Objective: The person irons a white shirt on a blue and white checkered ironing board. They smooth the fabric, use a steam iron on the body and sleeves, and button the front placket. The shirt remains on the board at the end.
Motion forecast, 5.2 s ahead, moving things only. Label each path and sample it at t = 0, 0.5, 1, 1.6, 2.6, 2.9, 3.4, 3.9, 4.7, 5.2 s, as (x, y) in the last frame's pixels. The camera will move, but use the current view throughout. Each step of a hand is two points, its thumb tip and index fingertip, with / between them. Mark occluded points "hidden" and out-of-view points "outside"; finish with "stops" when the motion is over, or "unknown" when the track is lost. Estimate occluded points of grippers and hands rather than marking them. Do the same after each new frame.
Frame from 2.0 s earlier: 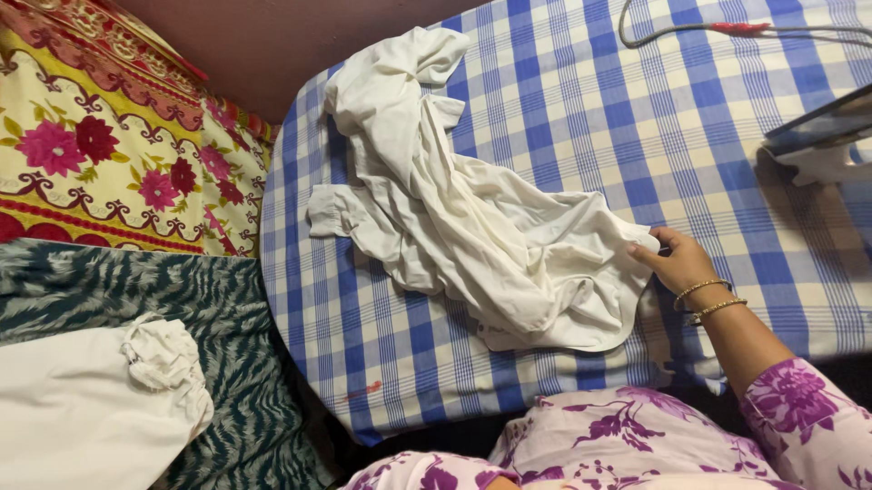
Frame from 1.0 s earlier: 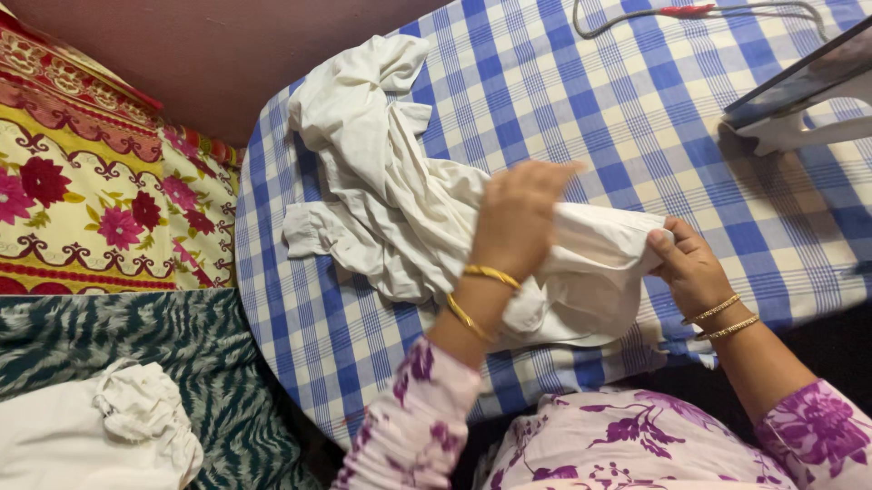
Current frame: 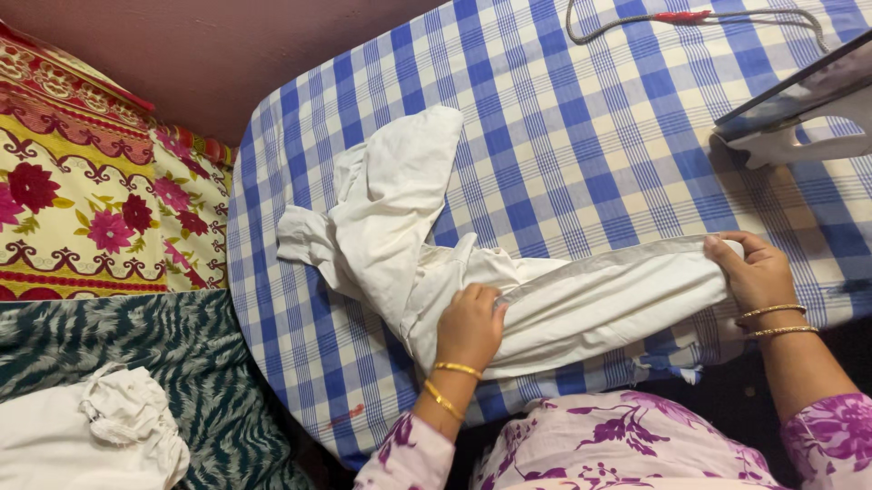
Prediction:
white shirt: (436, 279) (484, 298) (442, 276) (515, 256) (458, 242) (440, 238) (437, 243) (433, 231) (468, 231) (463, 236)
corded steam iron: (807, 114) (807, 114) (807, 114) (807, 114) (741, 285) (692, 248) (615, 188) (601, 175) (590, 152) (664, 249)
left hand: (506, 308)/(498, 298) (487, 279)/(486, 264) (352, 254)/(343, 241) (542, 127)/(542, 125) (543, 158)/(516, 144) (536, 141)/(531, 135) (529, 138)/(523, 133) (497, 140)/(495, 141) (508, 256)/(516, 214) (576, 280)/(542, 242)
right hand: (710, 242)/(708, 240) (726, 251)/(722, 246) (628, 302)/(618, 302) (676, 284)/(683, 287) (721, 302)/(754, 282) (666, 259)/(701, 243) (588, 180)/(633, 170) (579, 168)/(613, 154) (562, 136)/(598, 120) (642, 250)/(671, 227)

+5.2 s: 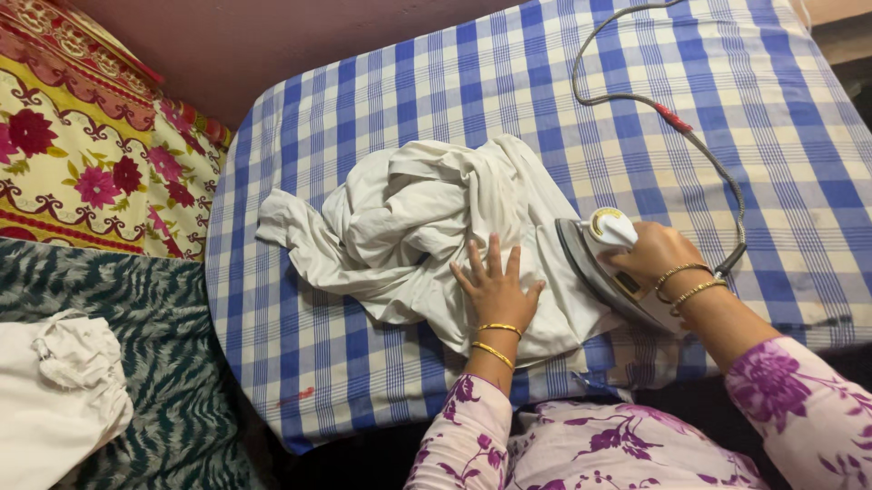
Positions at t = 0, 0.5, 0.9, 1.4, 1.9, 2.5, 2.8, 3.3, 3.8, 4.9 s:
white shirt: (443, 231) (450, 234) (452, 234) (455, 232) (453, 244) (464, 250) (452, 264) (448, 266) (448, 266) (456, 240)
corded steam iron: (620, 265) (622, 262) (573, 179) (571, 172) (638, 289) (645, 147) (652, 99) (750, 107) (785, 137) (704, 127)
left hand: (540, 285)/(514, 247) (547, 321)/(518, 255) (546, 323)/(517, 257) (547, 324)/(519, 256) (546, 328)/(517, 261) (588, 296)/(568, 260) (602, 325)/(586, 282) (610, 344)/(576, 279) (562, 322)/(555, 289) (428, 131)/(421, 126)
right hand: (600, 262)/(628, 247) (602, 252)/(637, 241) (555, 167)/(587, 153) (551, 153)/(580, 143) (628, 297)/(641, 268) (631, 130)/(658, 120) (636, 78)/(669, 65) (773, 123)/(788, 109) (852, 182)/outside (498, 327)/(510, 335)

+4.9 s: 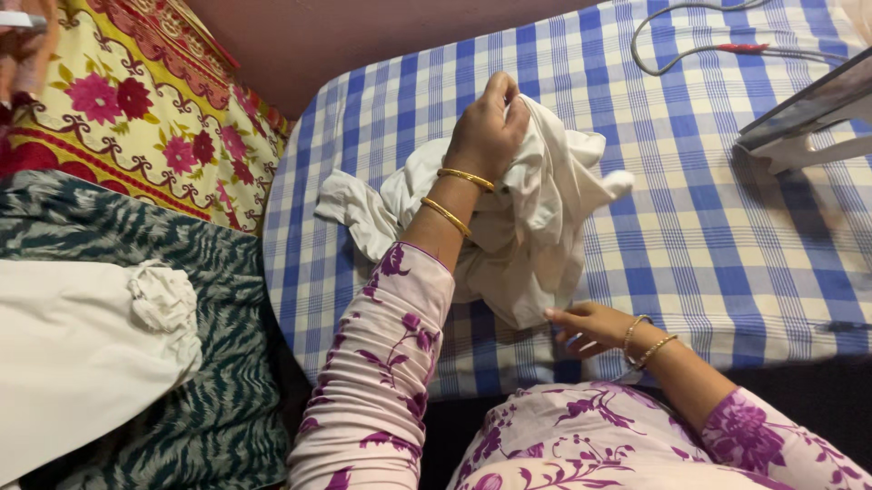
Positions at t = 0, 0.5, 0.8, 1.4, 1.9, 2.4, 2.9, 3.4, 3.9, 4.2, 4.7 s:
white shirt: (525, 218) (459, 179) (595, 195) (521, 261) (517, 256) (511, 256) (515, 255) (525, 255) (534, 257) (530, 254) (524, 253)
left hand: (519, 104)/(511, 101) (305, 103)/(312, 108) (405, 161)/(415, 164) (389, 239)/(372, 226) (472, 275)/(444, 227) (411, 254)/(398, 232) (394, 247)/(395, 233) (402, 250)/(399, 233) (409, 249)/(406, 243) (397, 241)/(396, 236) (374, 232)/(374, 226)
right hand: (553, 310)/(560, 322) (623, 196)/(609, 192) (772, 78)/(770, 63) (683, 195)/(683, 206) (611, 257)/(623, 218) (635, 251)/(639, 232) (664, 228)/(666, 225) (655, 199)/(657, 209) (684, 219)/(684, 223) (691, 219)/(689, 222) (683, 210)/(686, 206)

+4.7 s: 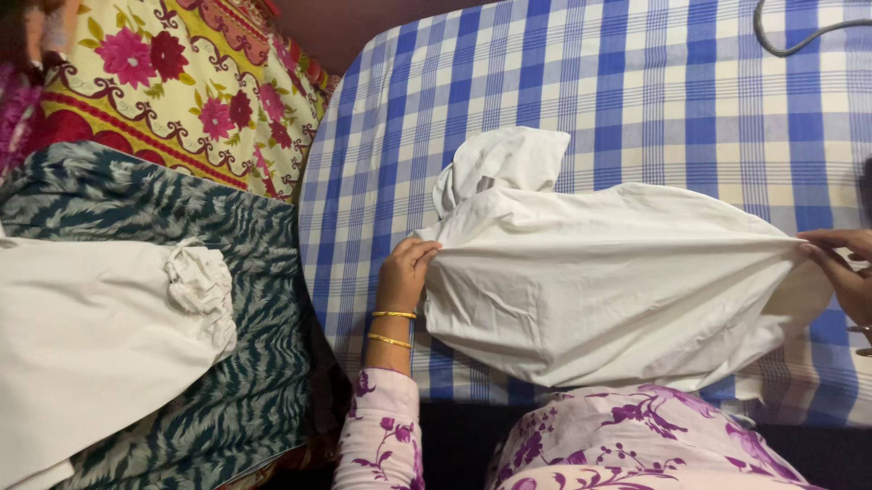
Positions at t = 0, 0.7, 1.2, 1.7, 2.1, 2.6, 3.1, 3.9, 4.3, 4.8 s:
white shirt: (599, 279) (574, 109) outside (577, 142) (578, 157) (582, 152) (580, 155) (591, 160) (573, 168) (590, 172)
left hand: (434, 247)/(435, 239) (344, 19)/(351, 20) outside (456, 279)/(458, 275) (459, 309)/(460, 301) (560, 290)/(539, 250) (556, 273)/(545, 235) (573, 314)/(566, 270) (449, 292)/(427, 272) (445, 306)/(456, 329)
right hand: (801, 242)/(804, 237) outside outside (767, 239)/(771, 236) (749, 282)/(749, 275) (607, 276)/(613, 240) (583, 278)/(580, 249) (626, 303)/(637, 256) (774, 293)/(785, 293) (759, 289)/(778, 308)

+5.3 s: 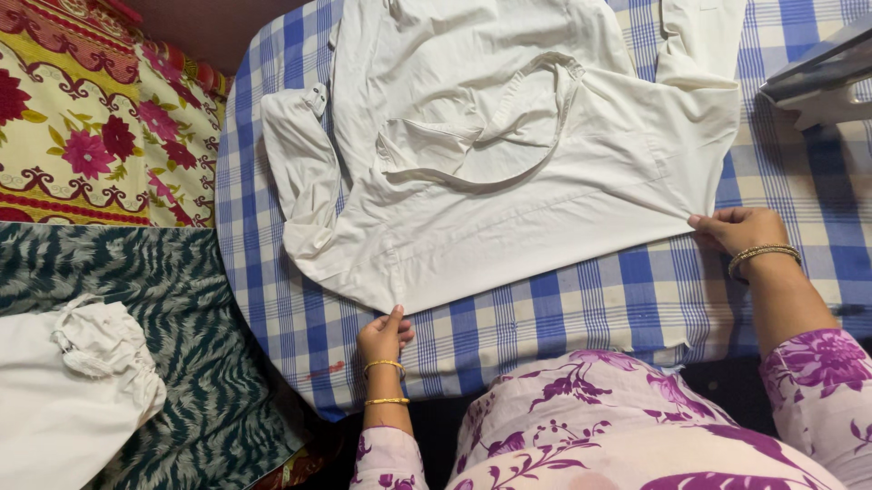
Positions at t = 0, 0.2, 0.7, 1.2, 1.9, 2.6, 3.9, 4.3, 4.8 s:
white shirt: (490, 136) (493, 136) (494, 133) (498, 131) (489, 130) (500, 125) (486, 132) (481, 125) (478, 118)
corded steam iron: (822, 84) (822, 84) (822, 84) (822, 84) (822, 84) outside (573, 213) (609, 214) (593, 140)
left hand: (400, 306)/(404, 320) (398, 307)/(402, 320) (393, 307)/(390, 320) (504, 261)/(470, 229) (432, 275)/(396, 244) (636, 300)/(640, 285) (468, 256)/(437, 221) stops
right hand: (692, 221)/(703, 227) (693, 222)/(707, 227) (690, 224)/(712, 221) (527, 252)/(531, 208) (652, 219)/(678, 167) outside (568, 256)/(587, 225) (616, 263)/(620, 229) (599, 187)/(611, 150)

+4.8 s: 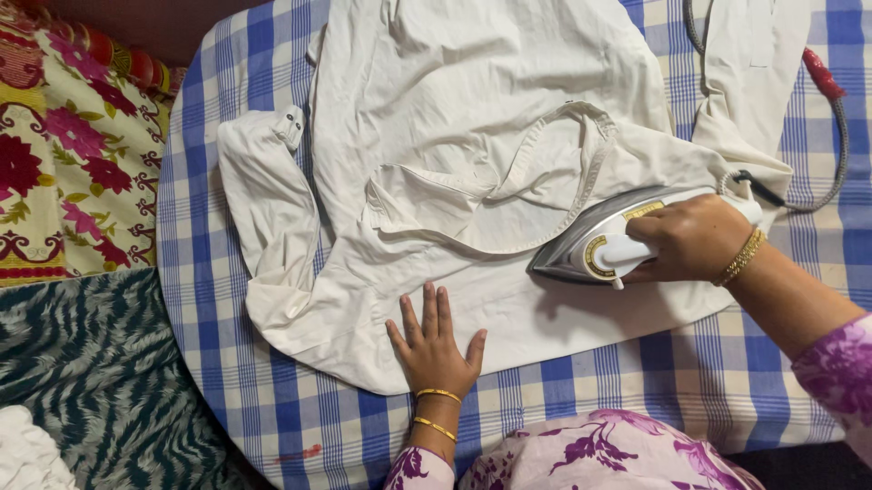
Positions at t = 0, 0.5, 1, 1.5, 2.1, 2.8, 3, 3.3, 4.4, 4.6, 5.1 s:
white shirt: (497, 184) (499, 181) (500, 193) (504, 189) (501, 185) (503, 174) (510, 162) (510, 173) (482, 192) (471, 196) (482, 210)
corded steam iron: (634, 238) (613, 228) (665, 300) (622, 273) (556, 276) (529, 303) (561, 327) (535, 323) (517, 318) (465, 319) (430, 312)
left hand: (481, 329)/(438, 287) (482, 329)/(438, 288) (484, 334)/(439, 291) (485, 333)/(440, 291) (479, 327)/(442, 303) (413, 261)/(395, 239) (408, 225)/(409, 211) (424, 216)/(422, 205) (399, 367)/(377, 339) (399, 371)/(371, 341) (379, 376)/(345, 363)
right hand: (625, 276)/(644, 240) (620, 276)/(608, 239) (661, 349)/(656, 308) (609, 309)/(631, 276) (532, 301)/(558, 269) (497, 321)/(518, 294) (537, 345)/(562, 321) (503, 333)/(526, 320) (481, 322)/(491, 318) (430, 321)/(445, 320) (389, 316)/(406, 311)

